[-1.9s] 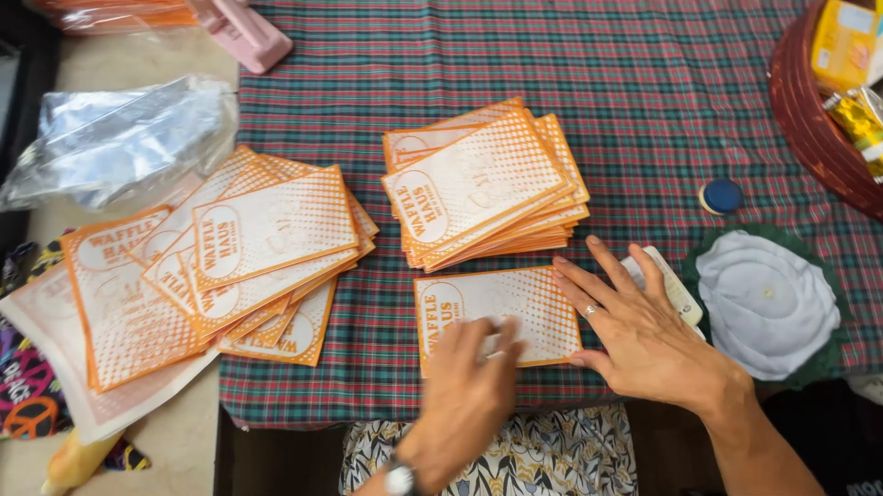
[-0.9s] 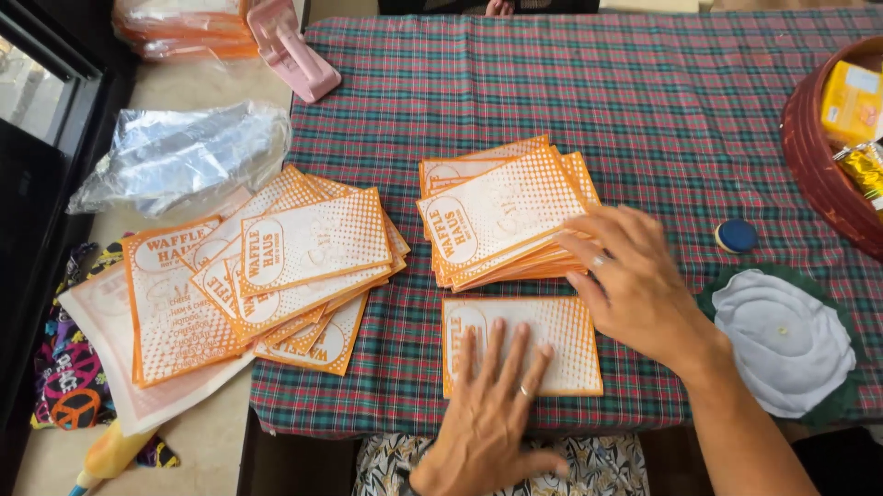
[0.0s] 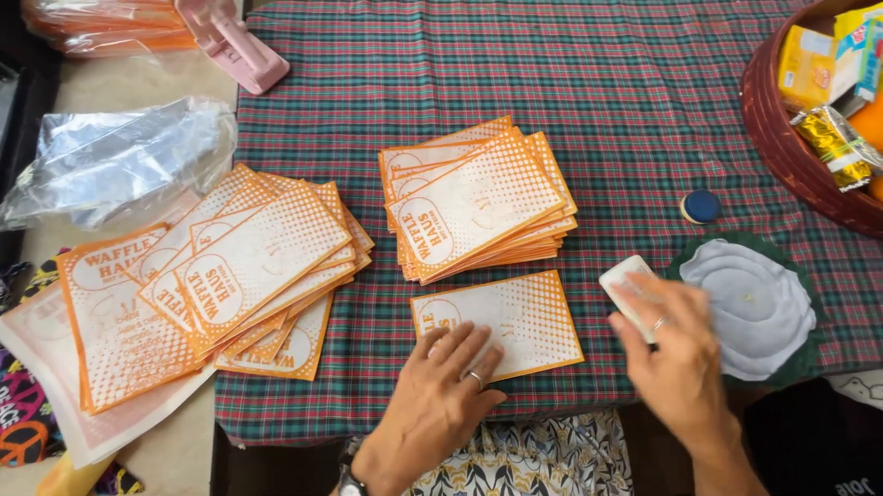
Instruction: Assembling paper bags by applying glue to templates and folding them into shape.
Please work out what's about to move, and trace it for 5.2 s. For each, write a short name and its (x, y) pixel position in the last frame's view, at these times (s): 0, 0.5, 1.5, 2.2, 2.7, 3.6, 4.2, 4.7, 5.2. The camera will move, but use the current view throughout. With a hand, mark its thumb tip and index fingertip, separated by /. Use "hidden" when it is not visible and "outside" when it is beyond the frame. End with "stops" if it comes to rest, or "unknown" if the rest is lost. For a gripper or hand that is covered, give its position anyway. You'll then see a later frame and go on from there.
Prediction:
orange and white Waffle Haus paper bag: (497, 328) (495, 332) (482, 318) (481, 304) (480, 306) (477, 295) (483, 290) (483, 330) (484, 335)
white glue bottle with red tip: (637, 293) (683, 305) (618, 268) (632, 304) (617, 276) (644, 346) (503, 376) (643, 300) (640, 299)
left hand: (506, 393)/(500, 350) (468, 330)/(484, 320) (550, 375)/(509, 283) (547, 394)/(505, 281) (547, 396)/(507, 280) (529, 367)/(511, 283) (505, 312)/(521, 295) (513, 356)/(517, 337) (441, 396)/(457, 381)
right hand: (614, 316)/(615, 286) (683, 306)/(682, 271) (610, 280)/(637, 265) (623, 321)/(647, 298) (606, 293)/(631, 270) (638, 364)/(661, 339) (497, 399)/(502, 363) (651, 284)/(657, 258) (587, 367)/(582, 352)

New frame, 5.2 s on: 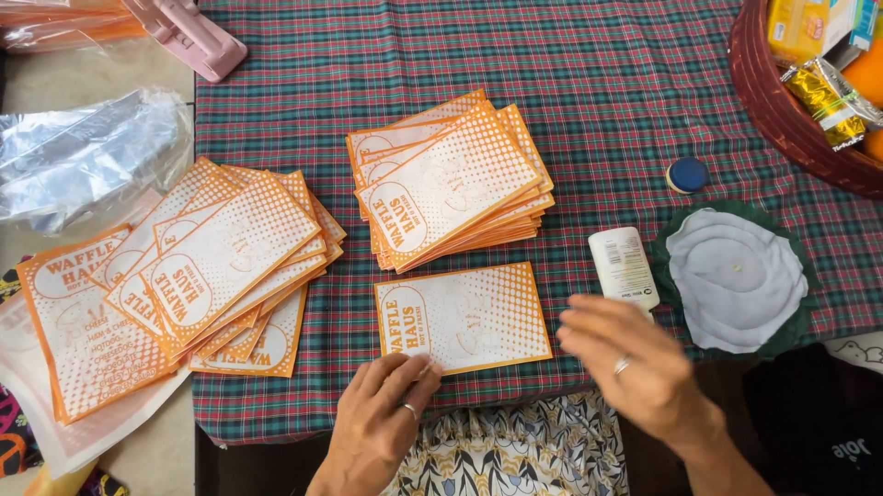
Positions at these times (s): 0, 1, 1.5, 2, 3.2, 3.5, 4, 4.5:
orange and white Waffle Haus paper bag: (464, 320) (460, 316) (463, 319) (462, 319) (193, 267) (211, 231) stops
orange and white Waffle Haus paper bag: (450, 187) (450, 187) (450, 187) (450, 187) (474, 298) (481, 308) (482, 305) (479, 301)
white glue bottle with red tip: (624, 273) (624, 273) (624, 273) (624, 273) (624, 273) (622, 270) (675, 266) (626, 261)
left hand: (422, 384)/(437, 368) (428, 375)/(431, 363) (427, 394)/(431, 366) (471, 321)/(486, 300) (192, 312)/(212, 243) (411, 329)/(392, 281) (442, 321)/(456, 320) (478, 326)/(521, 274)
right hand: (567, 347)/(561, 333) (537, 361)/(527, 344) (540, 359)/(519, 271) (536, 365)/(513, 276) (518, 331)/(502, 313) (609, 279)/(616, 248) (674, 266)/(674, 234) (624, 276)/(652, 245)

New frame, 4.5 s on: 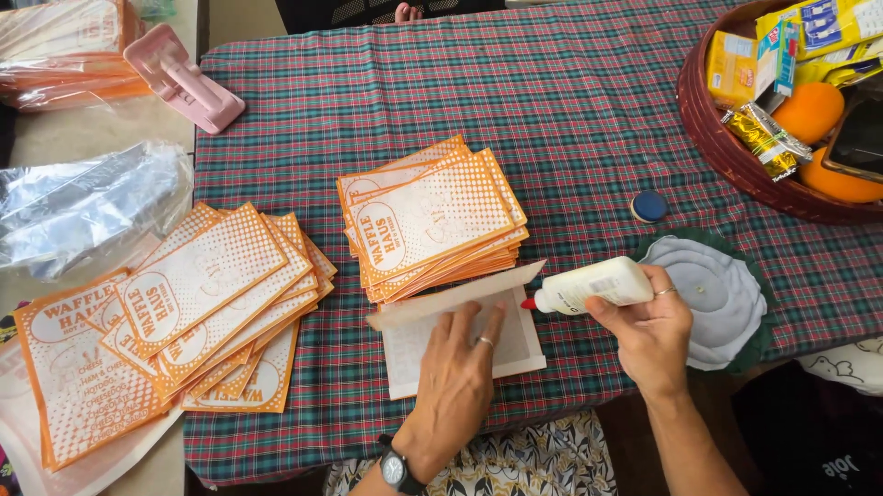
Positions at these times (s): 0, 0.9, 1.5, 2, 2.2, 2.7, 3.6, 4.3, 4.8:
orange and white Waffle Haus paper bag: (458, 331) (452, 299) (453, 295) (451, 304) (454, 296) (457, 290) (463, 330) stops
white glue bottle with red tip: (593, 288) (599, 333) (619, 341) (607, 341) (567, 350) (441, 375) (589, 277) stops
left hand: (459, 355)/(496, 303) (521, 392)/(478, 290) (521, 385)/(479, 283) (504, 365)/(476, 284) (490, 353)/(481, 290) (468, 306)/(484, 304) (431, 395)/(444, 377) (413, 387)/(433, 367) (431, 387)/(436, 364)
right hand: (592, 302)/(616, 273) (598, 351)/(617, 323) (622, 361)/(640, 329) (607, 357)/(626, 331) (569, 366)/(592, 339) (457, 391)/(470, 360) (564, 333)/(560, 330) (533, 369)/(524, 355) (537, 368)/(524, 355)

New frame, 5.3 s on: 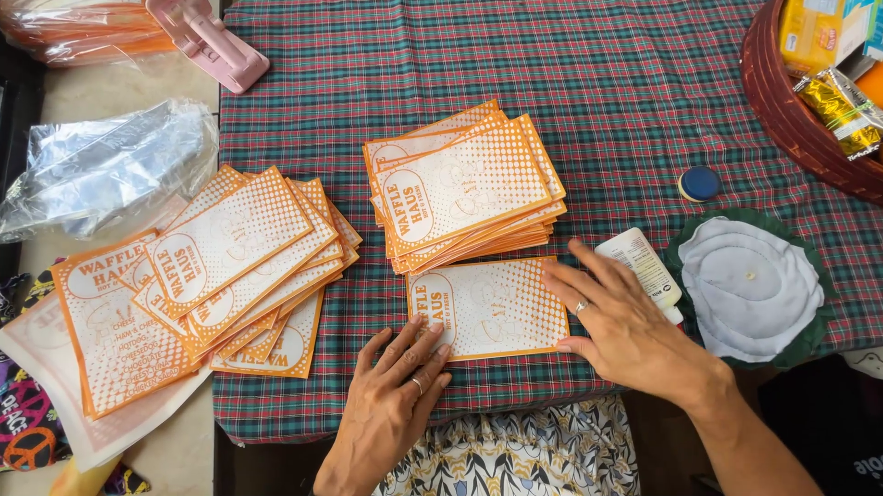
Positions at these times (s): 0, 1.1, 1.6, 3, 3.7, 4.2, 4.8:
orange and white Waffle Haus paper bag: (487, 309) (486, 315) (491, 319) (243, 212) stops
orange and white Waffle Haus paper bag: (465, 185) (465, 185) (460, 184) (488, 315) (479, 299) stops
white glue bottle with red tip: (642, 273) (642, 273) (642, 273) (693, 280) (646, 284) stops
left hand: (447, 375)/(453, 345) (408, 308)/(399, 275) (560, 435)/(526, 317) (470, 306)/(480, 298) (533, 316)/(533, 274) (551, 315)/(531, 267) (559, 369)/(528, 266)
right hand: (566, 347)/(542, 277) (562, 351)/(539, 272) (523, 235)/(502, 185) (695, 293)/(719, 254) (641, 276)/(650, 231) (572, 353)/(578, 352) (570, 359)/(572, 332)

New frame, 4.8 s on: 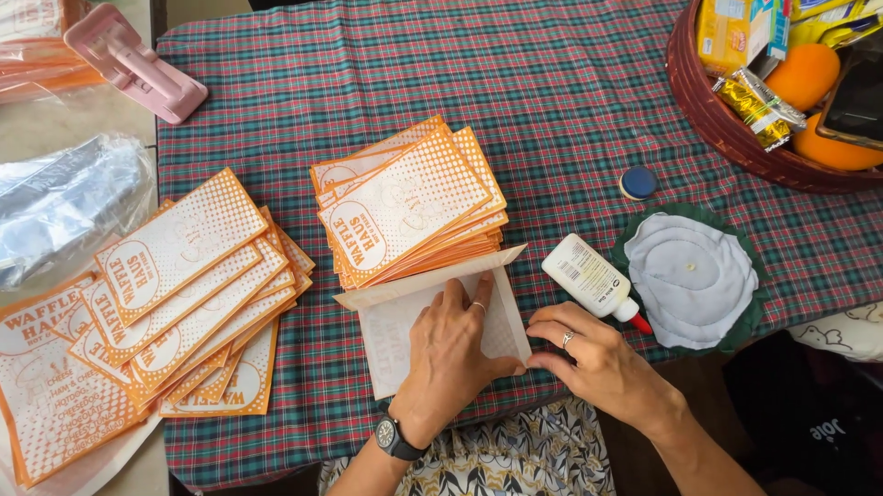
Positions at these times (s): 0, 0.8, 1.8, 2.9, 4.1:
orange and white Waffle Haus paper bag: (436, 314) (437, 298) (440, 298) (440, 299) (444, 286)
white glue bottle with red tip: (589, 280) (590, 282) (564, 246) (585, 298) (514, 350)
left hand: (521, 372)/(483, 274) (518, 343)/(480, 272) (517, 378)/(475, 268) (517, 383)/(477, 264) (471, 305)/(490, 290)
right hand: (529, 361)/(528, 335) (587, 292)/(599, 235) (550, 265)/(577, 243) (572, 320)/(591, 293) (506, 369)/(517, 341)

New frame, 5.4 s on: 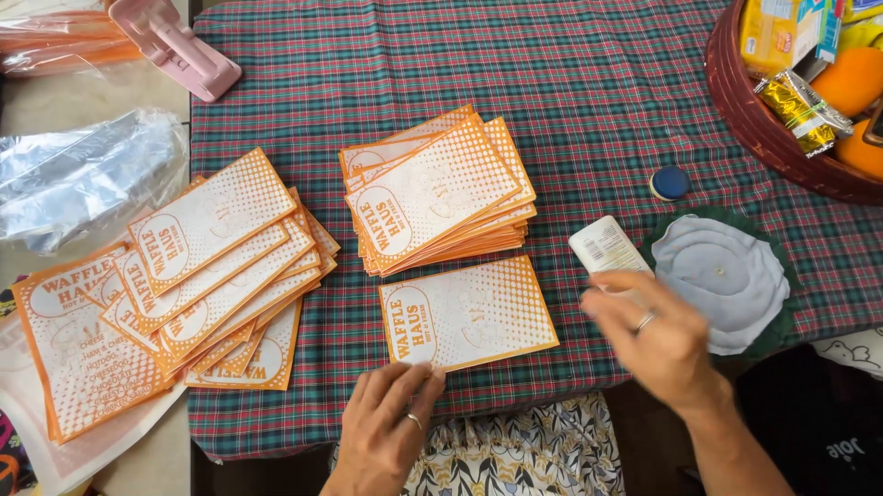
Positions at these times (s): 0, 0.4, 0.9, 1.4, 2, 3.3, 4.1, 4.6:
orange and white Waffle Haus paper bag: (468, 316) (460, 318) (459, 318) (461, 319) (466, 320) (458, 325) (183, 259) (216, 266)
orange and white Waffle Haus paper bag: (433, 192) (433, 192) (433, 192) (433, 192) (433, 192) (433, 192) (453, 252) (469, 313)
left hand: (434, 392)/(440, 372) (422, 390)/(432, 366) (426, 384)/(431, 367) (431, 398)/(431, 368) (505, 306)/(504, 286) (491, 386)/(393, 289) (178, 312)/(207, 238) (475, 366)/(465, 331)
right hand: (587, 308)/(592, 298) (537, 361)/(528, 344) (535, 358)/(525, 343) (542, 350)/(519, 300) (549, 355)/(514, 274) (542, 364)/(510, 274) (519, 276)/(497, 268) (595, 280)/(597, 249)

